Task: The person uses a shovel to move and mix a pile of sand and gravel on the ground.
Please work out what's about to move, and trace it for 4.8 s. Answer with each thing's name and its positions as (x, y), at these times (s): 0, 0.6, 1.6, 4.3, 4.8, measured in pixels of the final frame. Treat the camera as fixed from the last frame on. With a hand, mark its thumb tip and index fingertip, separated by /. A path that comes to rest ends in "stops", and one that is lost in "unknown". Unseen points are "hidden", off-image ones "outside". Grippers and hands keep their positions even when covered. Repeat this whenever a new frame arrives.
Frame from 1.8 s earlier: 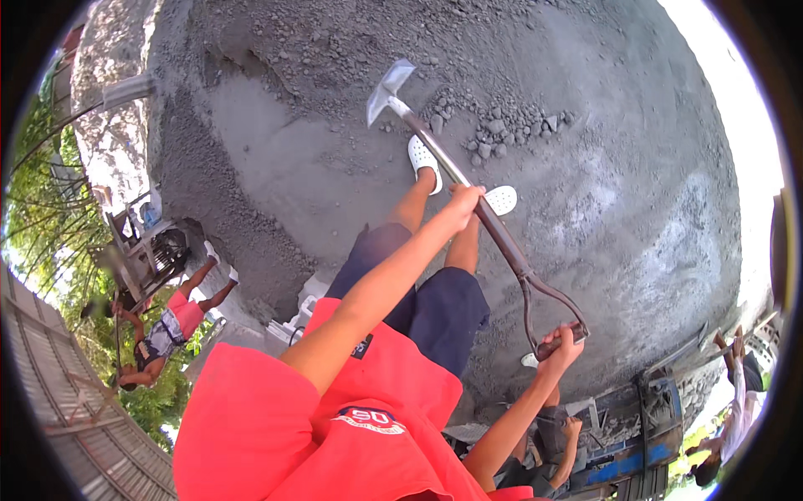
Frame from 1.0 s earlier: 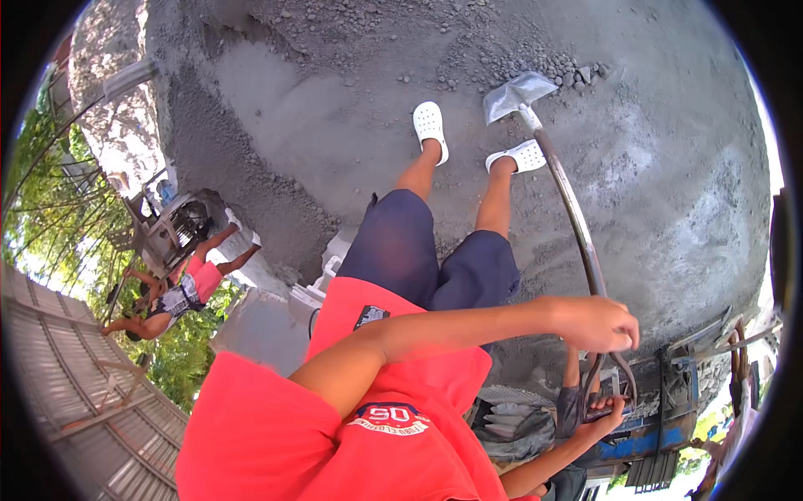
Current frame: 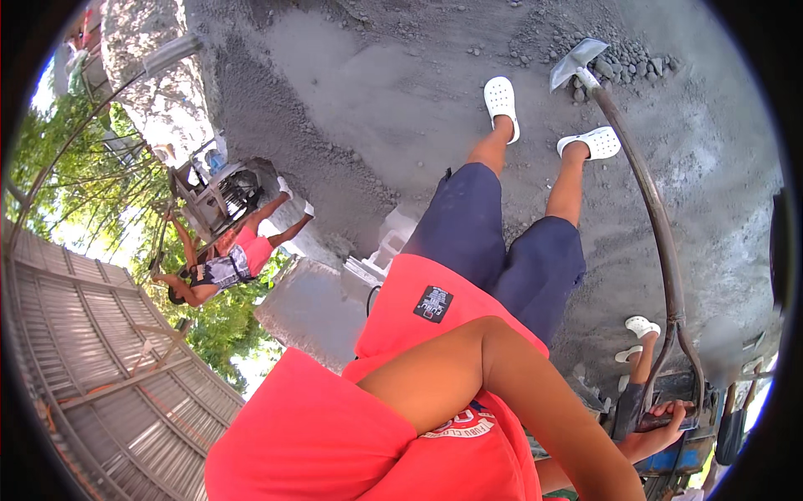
metal shovel with D-handle: (652, 207) (681, 252) (539, 153) (554, 100) hidden
left hand: (653, 488)/(663, 482) (704, 418)/(723, 411) (547, 92)/(541, 94) (588, 103)/(580, 101) unknown
right hand: (683, 400)/(675, 408) (669, 401)/(668, 401) (513, 372)/(556, 380) (448, 178)/(445, 171) (599, 87)/(598, 94)

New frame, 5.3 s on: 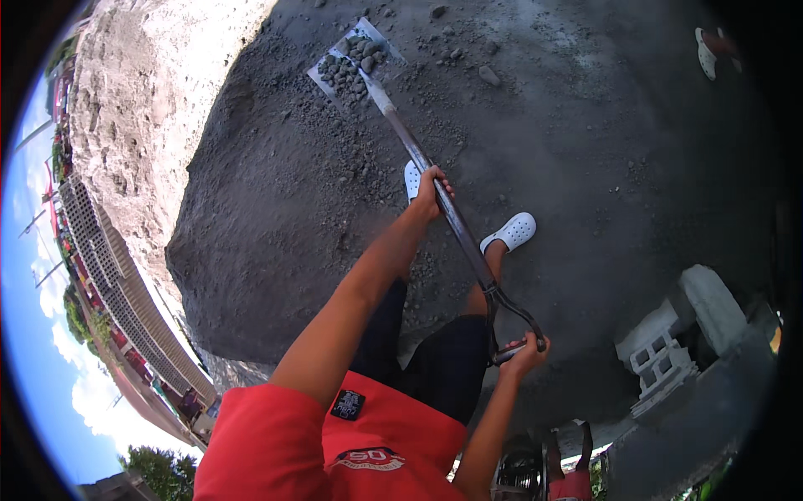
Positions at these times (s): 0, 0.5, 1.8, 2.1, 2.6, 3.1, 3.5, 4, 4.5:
metal shovel with D-handle: (437, 190) (523, 242) outside outside outside outside outside outside outside
left hand: (441, 173)/(442, 179) (561, 313)/(557, 311) outside outside outside outside outside outside outside
right hand: (530, 334)/(536, 334) (566, 396)/(569, 397) outside/(574, 4) outside/(565, 2) outside outside outside (289, 35)/(294, 43) outside

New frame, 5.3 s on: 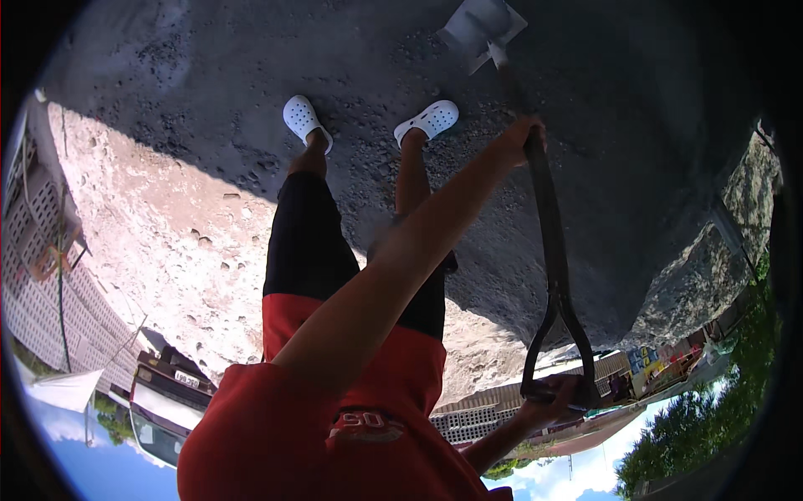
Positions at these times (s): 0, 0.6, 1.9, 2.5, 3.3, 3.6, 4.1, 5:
metal shovel with D-handle: (542, 182) (291, 184) (431, 235) (441, 178) (307, 207) (392, 220) (276, 208) (413, 219)
left hand: (539, 120)/(537, 125) (318, 41)/(328, 49) (431, 222)/(431, 218) (421, 152)/(421, 143) (280, 185)/(287, 188) (350, 224)/(349, 219) (249, 186)/(253, 185) (405, 206)/(410, 205)
right hand: (573, 378)/(571, 381) (271, 463)/(277, 439) (456, 299)/(464, 295) (476, 226)/(484, 219) (358, 245)/(360, 224) (458, 274)/(466, 261) (305, 227)/(304, 214) (457, 272)/(461, 267)

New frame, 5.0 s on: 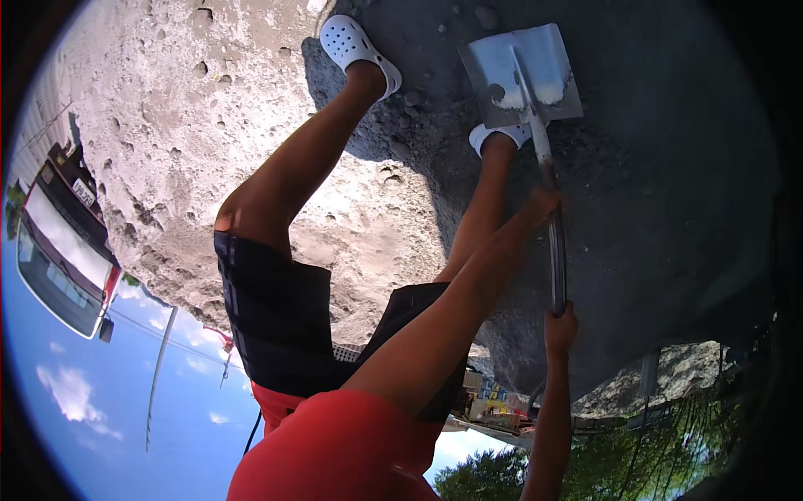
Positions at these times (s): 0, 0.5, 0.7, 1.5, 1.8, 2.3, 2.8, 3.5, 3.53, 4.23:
metal shovel with D-handle: (553, 213) outside outside (512, 147) (504, 162) (416, 106) (342, 7) (447, 97) (423, 85) (480, 107)
left hand: (565, 195)/(560, 194) outside outside (506, 112)/(507, 116) (494, 117)/(493, 121) (403, 45)/(407, 50) outside (425, 31)/(435, 45) (405, 20)/(411, 36) (452, 28)/(471, 47)
right hand: (555, 309)/(562, 307) (375, 45)/(397, 38) (280, 25)/(297, 29) (558, 270)/(572, 254) (548, 264)/(557, 252) (451, 187)/(467, 162) (347, 97)/(368, 87) (477, 192)/(498, 169) (454, 179)/(475, 158) (512, 247)/(533, 223)

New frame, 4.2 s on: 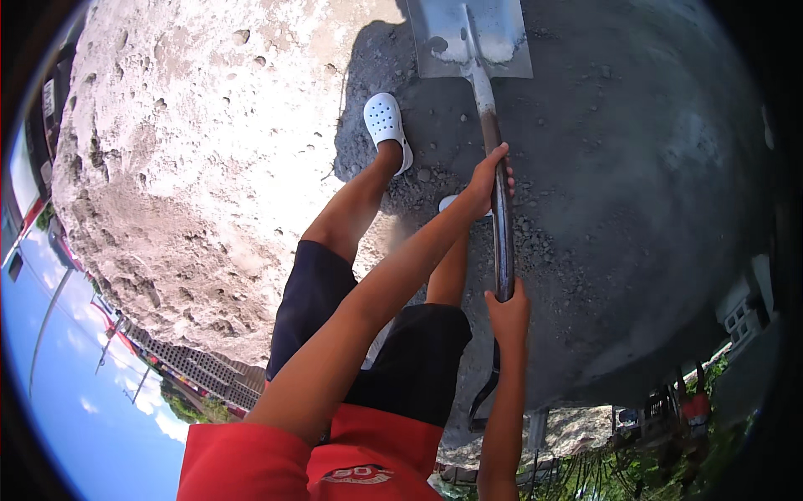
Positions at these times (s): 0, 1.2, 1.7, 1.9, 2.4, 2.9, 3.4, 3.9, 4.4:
metal shovel with D-handle: (499, 200) (455, 165) (474, 247) (457, 265) (477, 343) (558, 499) outside (291, 466) (256, 432)
left hand: (508, 146)/(507, 159) (460, 76)/(434, 57) (506, 167)/(497, 171) (480, 201)/(473, 207) (524, 297)/(514, 300) (677, 478)/(673, 475) (579, 496)/(576, 491) (350, 487)/(349, 484) (273, 438)/(271, 436)
right hand: (490, 292)/(505, 280) (450, 215)/(434, 201) (452, 309)/(449, 307) (434, 343)/(439, 330) (410, 397)/(408, 379) outside/(472, 484) (257, 418)/(259, 414) (246, 455)/(249, 444) (223, 424)/(220, 408)

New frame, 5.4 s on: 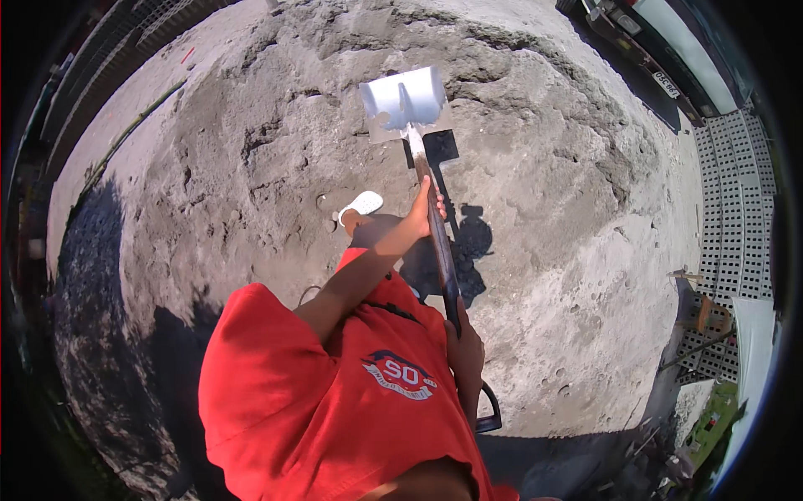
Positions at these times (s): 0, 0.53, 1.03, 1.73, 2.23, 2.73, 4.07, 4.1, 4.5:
metal shovel with D-handle: (438, 235) (416, 104) (374, 160) (269, 357) (245, 484) (252, 480) (256, 288) (259, 284) (279, 271)
left hand: (424, 175)/(435, 190) (423, 60)/(427, 75) (401, 130)/(395, 134) (329, 372)/(325, 364) outside/(278, 499) (268, 496)/(279, 500) (269, 264)/(264, 265) (294, 263)/(289, 265) (321, 240)/(315, 241)
right hand: (448, 324)/(462, 301) (402, 131)/(422, 122) (339, 215)/(363, 205) (215, 349)/(228, 359) (212, 469)/(216, 476) (231, 487)/(239, 481) (212, 332)/(227, 328) (213, 330)/(231, 326) (231, 328)/(254, 321)

